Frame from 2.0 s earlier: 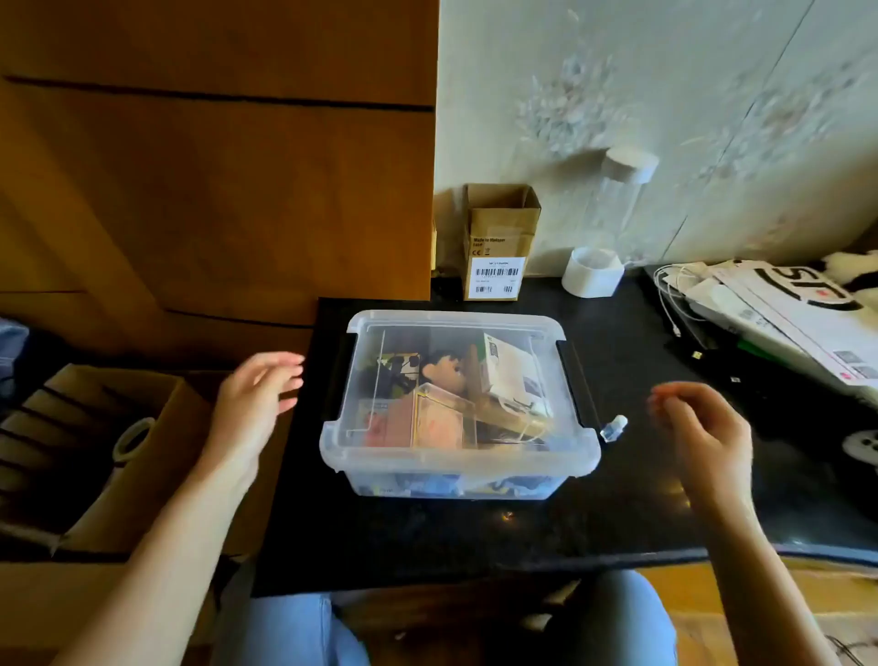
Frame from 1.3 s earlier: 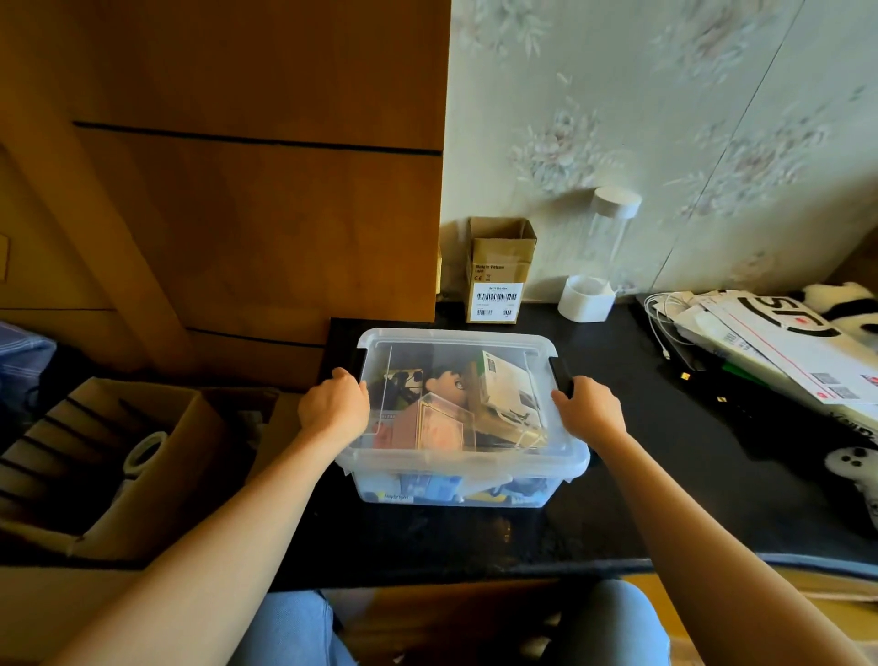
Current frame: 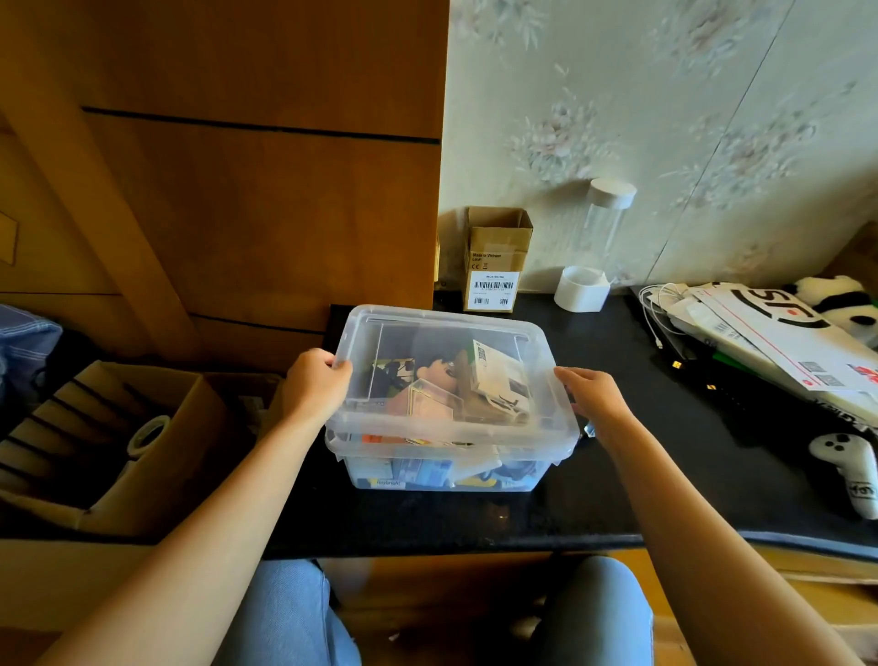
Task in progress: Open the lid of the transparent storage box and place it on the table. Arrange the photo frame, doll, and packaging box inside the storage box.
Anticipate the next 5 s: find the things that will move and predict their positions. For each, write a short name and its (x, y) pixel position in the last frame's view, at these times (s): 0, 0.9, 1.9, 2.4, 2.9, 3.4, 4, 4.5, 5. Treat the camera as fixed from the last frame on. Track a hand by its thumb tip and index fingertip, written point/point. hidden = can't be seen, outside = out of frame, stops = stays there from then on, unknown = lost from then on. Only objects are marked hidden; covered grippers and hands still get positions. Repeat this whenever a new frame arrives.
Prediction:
transparent plastic lid: (451, 380) (619, 263) (743, 441) (700, 467) (667, 450) (668, 439) stops
white and green packaging box: (498, 378) (498, 378) (498, 378) (498, 378) (498, 378) (498, 378) (497, 377) (489, 370) (446, 373)
clear box with pink rose: (423, 405) (423, 405) (423, 405) (423, 405) (423, 405) (423, 405) (429, 422) (427, 422) (430, 431)
left hand: (340, 362)/(340, 375) (558, 214)/(574, 249) (682, 473)/(679, 454) (638, 519)/(626, 488) (614, 505)/(606, 482) (633, 440)/(644, 444) (428, 384)/(421, 379) (434, 389)/(429, 390) (465, 327)/(491, 324)
right hand: (555, 371)/(548, 372) (708, 305)/(717, 283) (817, 547)/(810, 537) (787, 560)/(770, 550) (750, 523)/(731, 549) (668, 426)/(654, 444) (496, 362)/(498, 372) (477, 356)/(488, 362) (463, 379)/(463, 359)

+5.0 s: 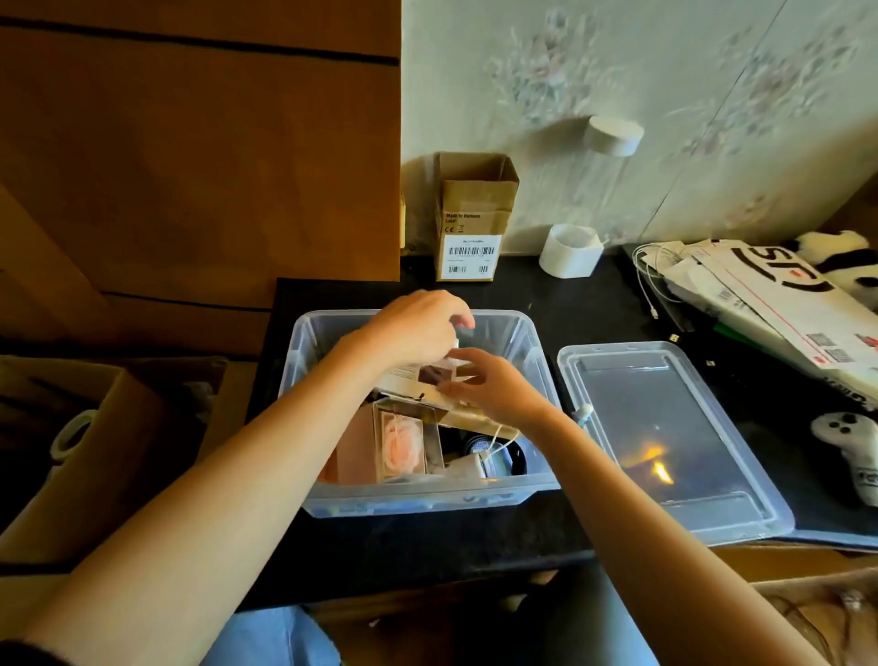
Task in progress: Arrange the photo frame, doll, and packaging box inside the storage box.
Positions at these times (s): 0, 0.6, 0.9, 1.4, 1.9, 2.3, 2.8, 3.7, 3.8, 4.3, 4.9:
white and green packaging box: (418, 373) (416, 343) (421, 354) (406, 359) (370, 381) (331, 377) (326, 369) (330, 345) (330, 346) (371, 359) (373, 364)
wooden photo frame: (466, 415) (466, 415) (485, 410) (485, 411) (466, 402) (429, 414) stops
small bottle with white cap: (582, 415) (585, 411) (581, 415) (557, 320) (524, 340) (492, 360) (490, 373) (487, 401) stops
left hand: (441, 322)/(472, 314) (493, 378)/(492, 364) (509, 381)/(487, 354) (503, 401)/(466, 376) (454, 365)/(449, 361) (425, 371)/(433, 370) (412, 372)/(434, 370) (413, 374)/(440, 360) (418, 371)/(441, 356) (394, 366)/(362, 359) (407, 386)/(359, 353)
right hand: (439, 386)/(439, 357) (575, 418)/(578, 403) (584, 414)/(578, 415) (541, 331)/(543, 311) (516, 345)/(513, 333) (506, 360)/(493, 357) (499, 365)/(491, 359) (515, 353)/(502, 342) (507, 362)/(498, 348) (443, 385)/(455, 387) (447, 391)/(452, 393)

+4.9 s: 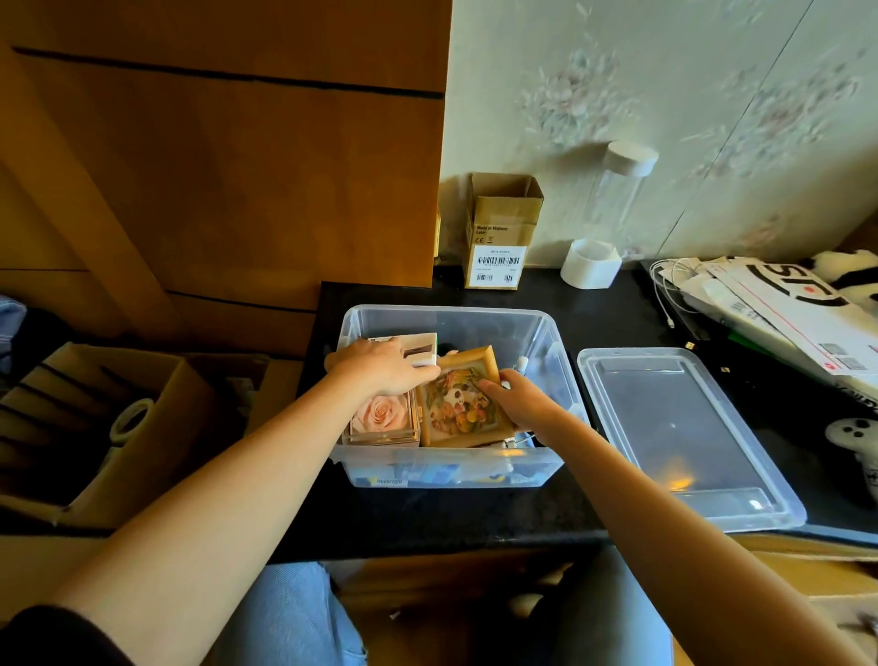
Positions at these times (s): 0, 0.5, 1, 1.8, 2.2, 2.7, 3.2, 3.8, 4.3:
transparent storage box: (453, 400) (442, 441) stops
white and green packaging box: (412, 352) (413, 370) (487, 347) (482, 335) (476, 335) (474, 336) (487, 334) (487, 349) (481, 371)
wooden photo frame: (462, 400) (448, 444) stops
cartoon boy doll: hidden hidden (436, 385) (434, 389) (432, 386) (424, 387) (429, 387) (443, 392) (458, 393)
left hand: (443, 368)/(399, 343) (424, 372)/(390, 364) (509, 324)/(462, 349) (453, 320)/(459, 304) (443, 322)/(453, 304) (445, 321)/(455, 300) (462, 316)/(471, 298) (457, 331)/(470, 321) (460, 357)/(457, 346)
right hand: (477, 376)/(481, 380) (464, 429)/(467, 432) (469, 416)/(462, 430) (456, 414)/(448, 399) (415, 382)/(427, 391) (422, 378)/(420, 394) (432, 385)/(430, 386) (450, 386)/(448, 371) (450, 389)/(454, 373)

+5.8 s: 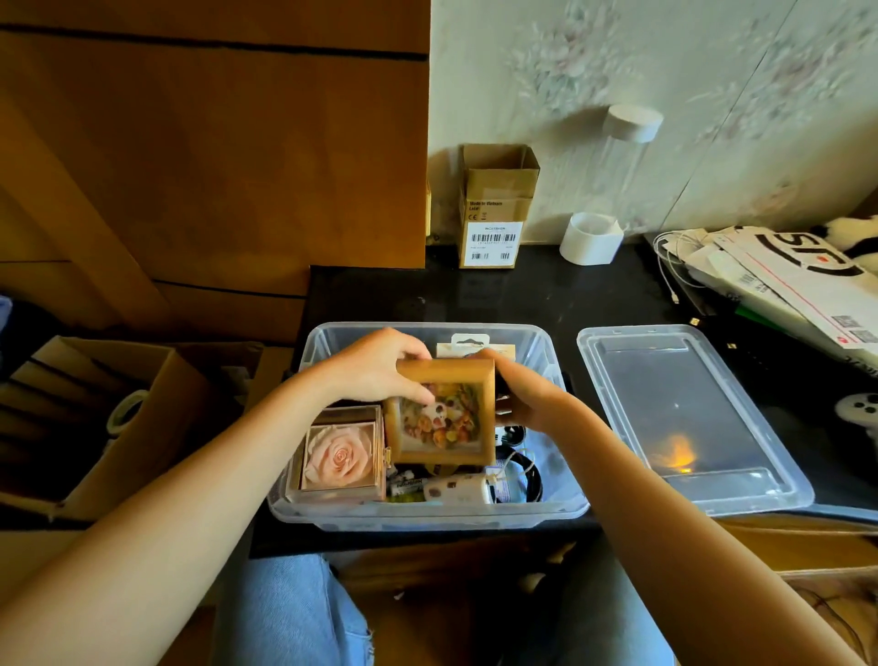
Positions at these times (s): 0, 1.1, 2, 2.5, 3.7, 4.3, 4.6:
white and green packaging box: (475, 350) (475, 350) (475, 350) (475, 350) (475, 350) (485, 367) (474, 369)
wooden photo frame: (442, 412) (357, 365) stops
cartoon boy doll: (502, 401) (449, 359) (413, 349) (416, 348) (471, 460) (461, 465) (461, 465)
coiled black cable with white tie: (509, 434) (509, 434) (486, 436) (440, 409) (501, 426) stops
left hand: (438, 399)/(438, 380) (469, 389)/(461, 326) (435, 364)/(424, 328) (436, 366)/(426, 328) (479, 487)/(502, 428) (446, 362)/(478, 336) (432, 360)/(465, 329)
right hand: (469, 354)/(464, 383) (464, 317)/(456, 340) (475, 406)/(486, 392) (438, 428)/(440, 415) (499, 363)/(492, 366) (512, 407)/(503, 408) (521, 367)/(508, 362)

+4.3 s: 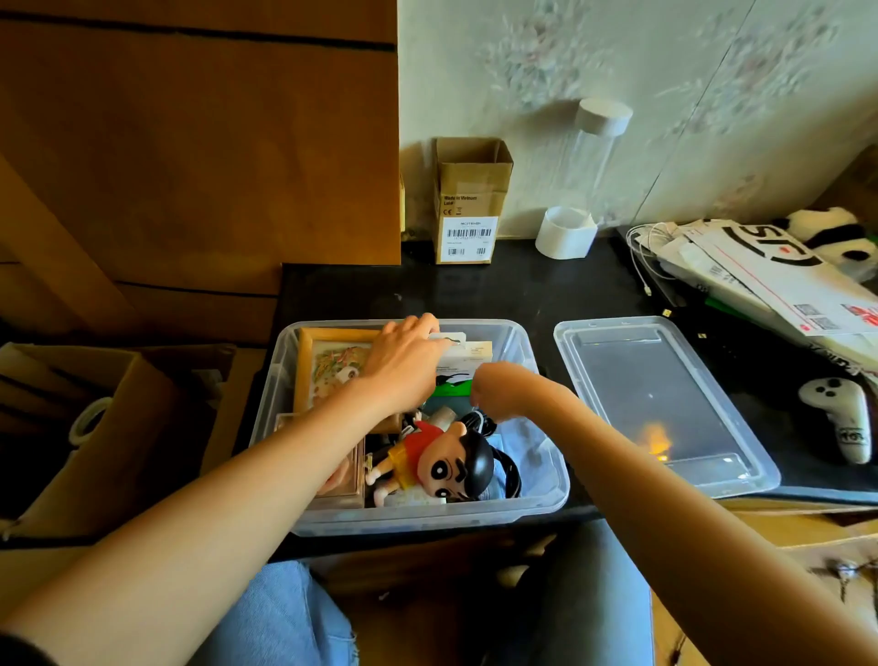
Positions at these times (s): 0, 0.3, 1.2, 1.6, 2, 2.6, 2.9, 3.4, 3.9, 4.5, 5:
white and green packaging box: (460, 364) (450, 366) (444, 369) (444, 368) (444, 367) (438, 376) (449, 366) (449, 354) (432, 362) (453, 364) (455, 364)
coiled black cable with white tie: (479, 422) (479, 422) (479, 422) (479, 422) (489, 423) (453, 412) (451, 415) (431, 388) (382, 454) stops
left hand: (422, 359)/(454, 332) (408, 358)/(441, 325) (406, 358)/(447, 327) (405, 358)/(447, 325) (401, 354)/(442, 339) (403, 368)/(444, 350) (404, 366)/(442, 346) (418, 347)/(447, 348) (422, 353)/(447, 345) (444, 396)/(449, 361) (448, 382)/(453, 366)
right hand: (490, 402)/(481, 404) (498, 362)/(485, 357) (482, 409)/(484, 411) (479, 411)/(479, 410) (492, 398)/(495, 400) (468, 417)/(452, 420) (465, 418)/(457, 418) (446, 381)/(439, 379) (438, 384)/(433, 400) (484, 447)/(484, 432) (470, 438)/(473, 436)

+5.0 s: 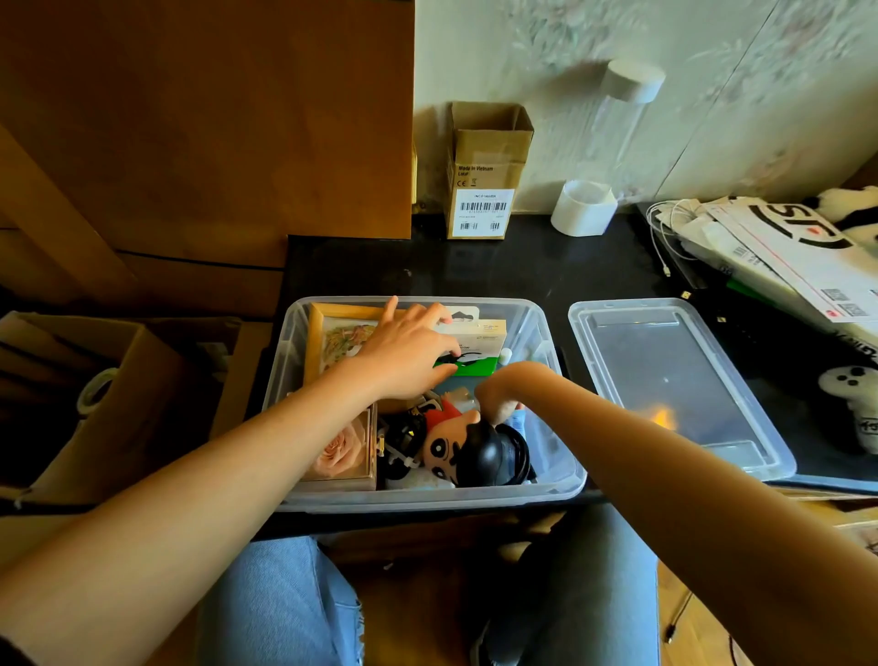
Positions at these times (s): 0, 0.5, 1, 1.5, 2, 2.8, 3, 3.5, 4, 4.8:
left hand: (462, 363)/(466, 346) (465, 359)/(479, 350) (485, 340)/(490, 351) (487, 372)/(458, 386) (442, 352)/(467, 358) (424, 333)/(463, 336) (428, 335)/(464, 339) (425, 337)/(466, 339) (435, 341)/(468, 341) (443, 345)/(469, 343)
right hand: (482, 420)/(485, 417) (448, 400)/(466, 398) (465, 416)/(457, 411) (479, 391)/(467, 396) (458, 405)/(481, 404) (445, 391)/(422, 365) (442, 377)/(426, 362) (435, 382)/(423, 376) (491, 382)/(492, 376) (467, 378)/(467, 376)

